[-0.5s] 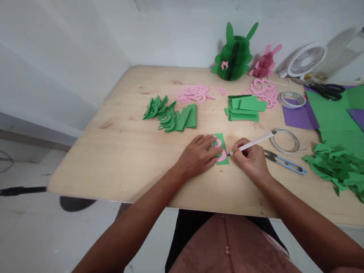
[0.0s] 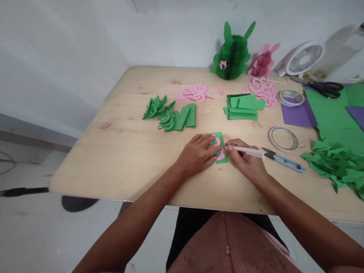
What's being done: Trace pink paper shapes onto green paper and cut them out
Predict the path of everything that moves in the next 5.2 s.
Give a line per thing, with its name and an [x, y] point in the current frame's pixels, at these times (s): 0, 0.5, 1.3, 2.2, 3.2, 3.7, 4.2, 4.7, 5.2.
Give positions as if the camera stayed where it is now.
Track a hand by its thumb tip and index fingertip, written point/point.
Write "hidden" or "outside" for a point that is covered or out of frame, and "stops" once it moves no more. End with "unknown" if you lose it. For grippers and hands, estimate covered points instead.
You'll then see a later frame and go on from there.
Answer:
white pen with black tip: [246, 150] [247, 152] [248, 149] [246, 164] [247, 161] stops
right hand: [229, 148]/[225, 148] [229, 149]/[225, 149] [230, 148]/[226, 147] [228, 159]/[225, 157] [224, 161]/[226, 162] stops

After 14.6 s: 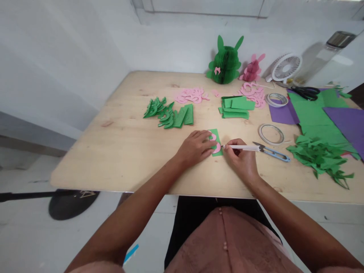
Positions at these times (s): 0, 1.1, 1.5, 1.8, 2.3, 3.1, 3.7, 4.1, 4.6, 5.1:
white pen with black tip: [242, 147] [243, 147] [247, 146] [243, 152] [239, 155] [234, 158] [233, 159] [233, 161] [236, 159] [229, 151]
right hand: [226, 147]/[226, 148] [227, 149]/[227, 150] [229, 144]/[229, 144] [228, 146]/[225, 143] [225, 149]/[220, 144] [223, 149]/[218, 145] [223, 150]/[218, 146] [222, 150]/[217, 145] [224, 149]/[219, 143] [221, 144]/[214, 136]

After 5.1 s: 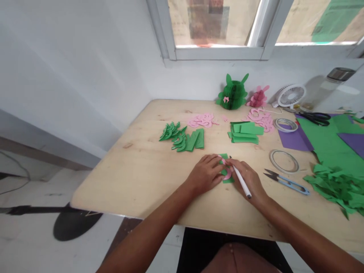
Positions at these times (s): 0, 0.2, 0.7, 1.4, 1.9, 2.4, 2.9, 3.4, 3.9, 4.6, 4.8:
white pen with black tip: [241, 178] [239, 178] [236, 180] [236, 180] [236, 180] [237, 180] [237, 180] [238, 180] [254, 161] [243, 156] [242, 156]
left hand: [223, 176]/[227, 169] [223, 176]/[226, 169] [223, 176]/[227, 169] [221, 172]/[225, 168] [226, 184]/[229, 179] [225, 188]/[227, 181] [228, 185]/[230, 176] stops
right hand: [232, 169]/[224, 161] [231, 169]/[222, 161] [230, 170]/[221, 161] [231, 170]/[221, 162] [231, 171]/[221, 163] [230, 170]/[221, 163] [229, 170]/[221, 162] [229, 169]/[222, 162] [232, 158]/[228, 156] [225, 157]/[226, 160] [225, 157]/[226, 160]

